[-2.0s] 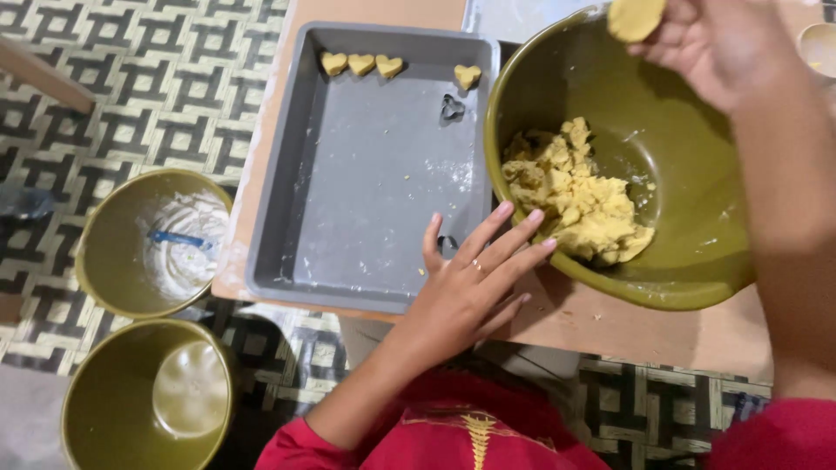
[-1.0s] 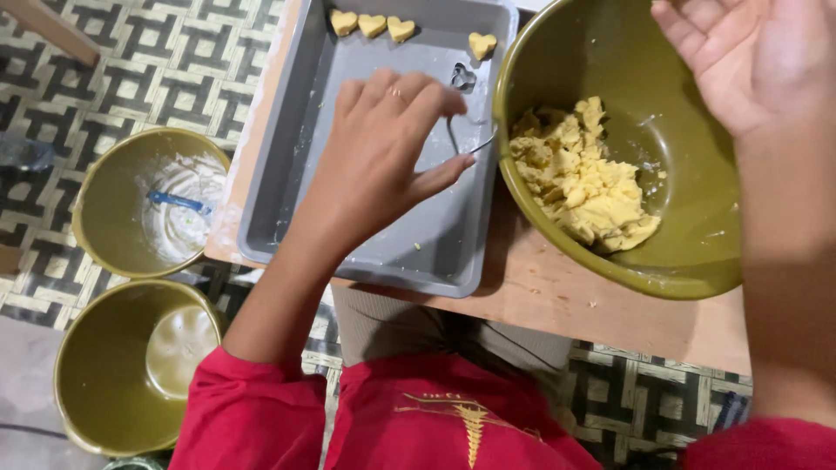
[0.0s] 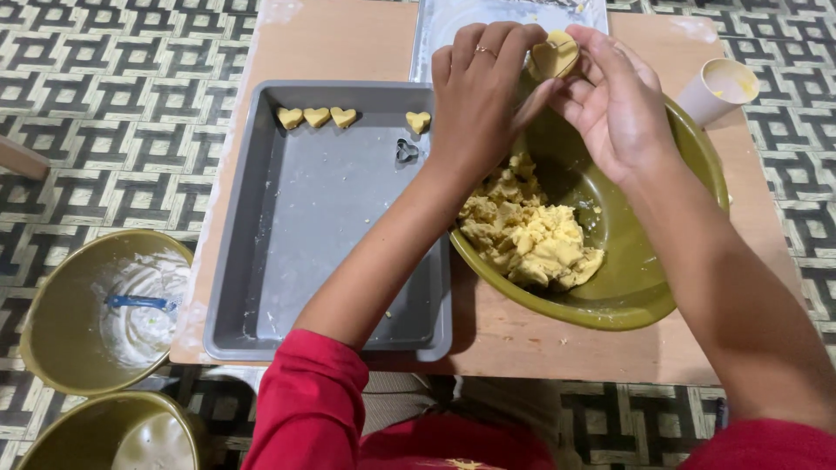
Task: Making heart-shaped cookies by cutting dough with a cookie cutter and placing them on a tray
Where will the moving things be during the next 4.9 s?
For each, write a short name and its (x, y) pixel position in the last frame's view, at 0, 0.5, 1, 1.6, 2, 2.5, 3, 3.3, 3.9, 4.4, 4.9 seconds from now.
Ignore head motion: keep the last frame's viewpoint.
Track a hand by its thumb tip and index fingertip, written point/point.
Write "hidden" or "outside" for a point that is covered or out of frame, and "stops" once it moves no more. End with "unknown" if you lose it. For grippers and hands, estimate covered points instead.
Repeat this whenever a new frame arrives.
small piece of yellow cookie dough: (556, 55) (555, 57) (555, 57) (561, 58) (564, 73) (567, 66) (558, 60) (558, 59) (564, 58) stops
left hand: (559, 81)/(536, 42) (555, 80)/(534, 47) (559, 84)/(534, 40) (543, 77)/(532, 25) (535, 71)/(518, 35) (543, 73)/(524, 36) (552, 84)/(540, 44) (552, 84)/(540, 43) (551, 74)/(559, 49) (557, 69)/(564, 56) (558, 81)/(564, 56)
right hand: (591, 38)/(573, 29) (588, 45)/(570, 33) (585, 48)/(572, 35) (590, 44)/(576, 34) (576, 57)/(576, 49) (589, 37)/(576, 46) (610, 32)/(571, 35) (607, 34)/(570, 36) (601, 39)/(573, 37) (602, 41)/(575, 32) (608, 49)/(570, 32)

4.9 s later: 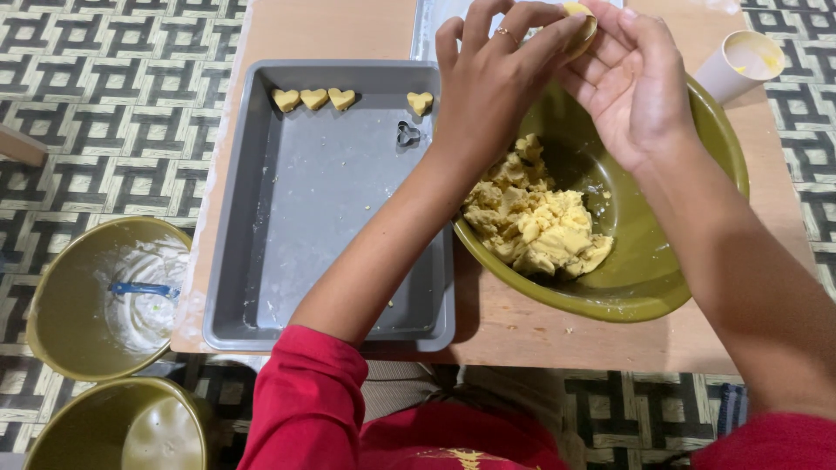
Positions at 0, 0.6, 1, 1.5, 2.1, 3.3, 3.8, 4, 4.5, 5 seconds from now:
heart-shaped metal cookie cutter: (576, 33) (575, 35) (574, 37) (579, 33) (580, 29) (584, 45) (578, 42) (579, 45) stops
small piece of yellow cookie dough: (577, 27) (576, 29) (575, 29) (581, 26) (582, 27) (585, 43) (578, 39) (579, 42) stops
left hand: (570, 55)/(578, 27) (562, 52)/(573, 28) (566, 55)/(573, 32) (567, 58)/(580, 24) (567, 50)/(563, 5) (564, 67)/(564, 23) (561, 65)/(547, 23) (563, 66)/(547, 24) (569, 76)/(546, 32) (569, 76)/(546, 30)
right hand: (627, 18)/(584, 0) (625, 21)/(586, 3) (623, 24)/(580, 3) (635, 19)/(594, 1) (631, 15)/(602, 3) (604, 22)/(600, 21) (584, 68)/(594, 3) (586, 73)/(594, 5) (591, 65)/(593, 12) (598, 43)/(595, 20)

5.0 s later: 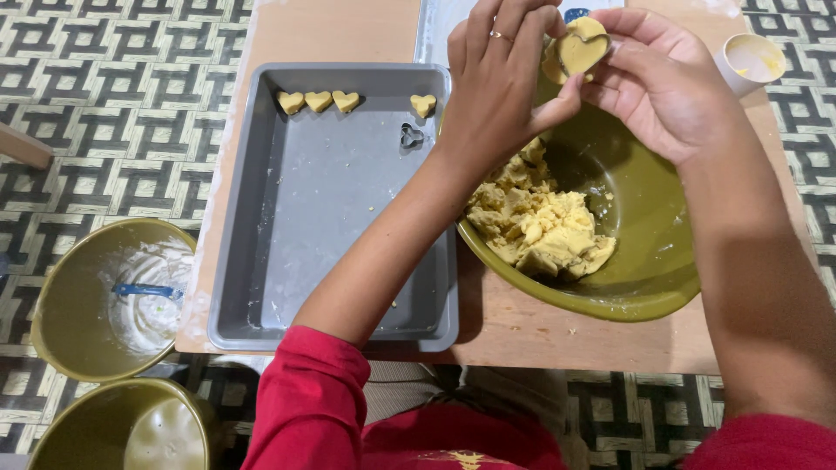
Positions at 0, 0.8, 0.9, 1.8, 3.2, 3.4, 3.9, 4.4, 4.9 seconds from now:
left hand: (573, 76)/(551, 32) (572, 77)/(555, 31) (570, 75)/(553, 23) (580, 71)/(563, 27) (568, 78)/(559, 16) (566, 72)/(553, 24) (574, 71)/(552, 21) stops
right hand: (602, 44)/(599, 22) (615, 31)/(606, 24) (608, 35)/(603, 25) (579, 55)/(592, 23) (604, 37)/(591, 22) (606, 36)/(592, 22) (610, 28)/(584, 26) (616, 31)/(578, 21) (584, 68)/(581, 20)

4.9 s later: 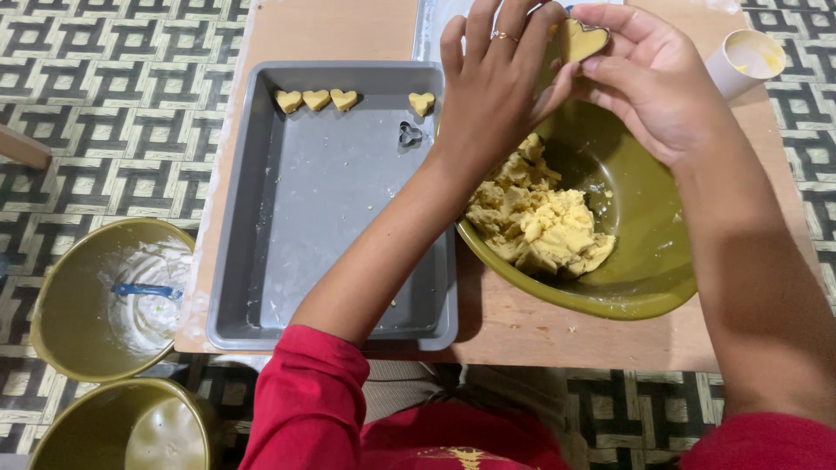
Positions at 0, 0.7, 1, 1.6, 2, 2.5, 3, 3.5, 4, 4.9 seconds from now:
left hand: (571, 57)/(549, 14) (575, 65)/(559, 12) (577, 65)/(560, 13) (580, 65)/(559, 16) (578, 67)/(559, 16) (577, 64)/(548, 14) (570, 58)/(540, 13) (569, 54)/(539, 27) stops
right hand: (583, 66)/(580, 17) (614, 52)/(584, 14) (615, 45)/(587, 17) (618, 48)/(581, 18) (620, 51)/(582, 18) (609, 46)/(580, 11) (590, 58)/(571, 17) (577, 65)/(571, 18) (575, 65)/(569, 23) (571, 66)/(564, 29)

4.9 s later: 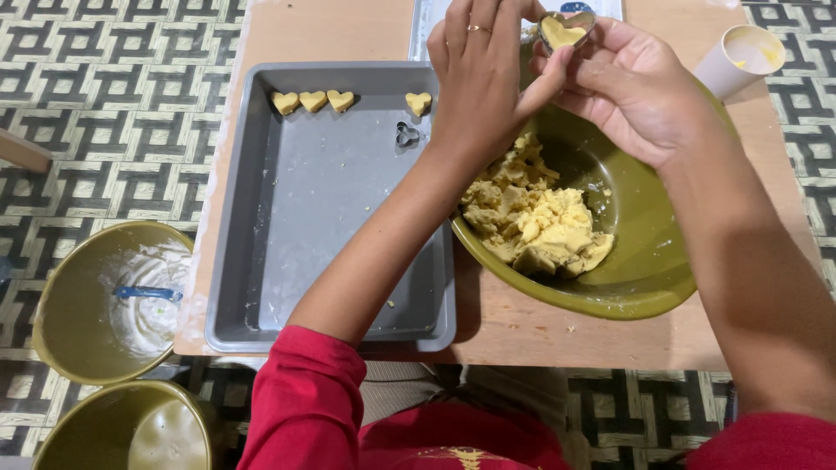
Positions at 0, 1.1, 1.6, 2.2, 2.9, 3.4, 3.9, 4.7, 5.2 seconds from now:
heart-shaped metal cookie cutter: (566, 30) (551, 11) (321, 81) (148, 134) (187, 130) stops
small piece of yellow cookie dough: (563, 34) (566, 43) (511, 72) (284, 85) (359, 100) stops
left hand: (563, 53)/(532, 25) (547, 34)/(520, 11) unknown
right hand: (565, 65)/(558, 28) (575, 54)/(573, 29) (517, 75)/(517, 53) (295, 76)/(288, 70) (370, 90)/(359, 90) (365, 96)/(357, 95) (371, 92)/(367, 92) (356, 105)/(355, 94) (339, 74)/(338, 66)

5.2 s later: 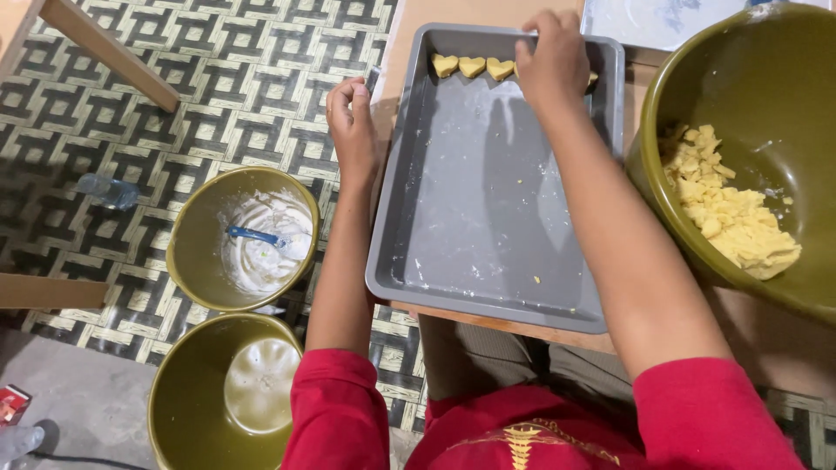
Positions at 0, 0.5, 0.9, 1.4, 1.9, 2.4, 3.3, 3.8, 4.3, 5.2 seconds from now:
heart-shaped metal cookie cutter: (371, 80) (450, 141) (562, 252) (566, 246) stops
left hand: (356, 88)/(368, 91) (458, 161)/(441, 145) (563, 268)/(537, 241) (742, 357)/(795, 285) (744, 327)/(801, 287) (729, 316)/(796, 279) (728, 313)/(792, 276) (720, 330)/(789, 280) (723, 319)/(788, 278) (721, 321)/(787, 279)
right hand: (527, 38)/(529, 29) (771, 33)/(764, 21) (759, 186)/(728, 146) (689, 195)/(652, 183) (695, 166)/(690, 164) (708, 184)/(700, 159) (703, 159)/(708, 154) (718, 143)/(724, 140) (704, 166)/(707, 143) (732, 185)/(705, 161)

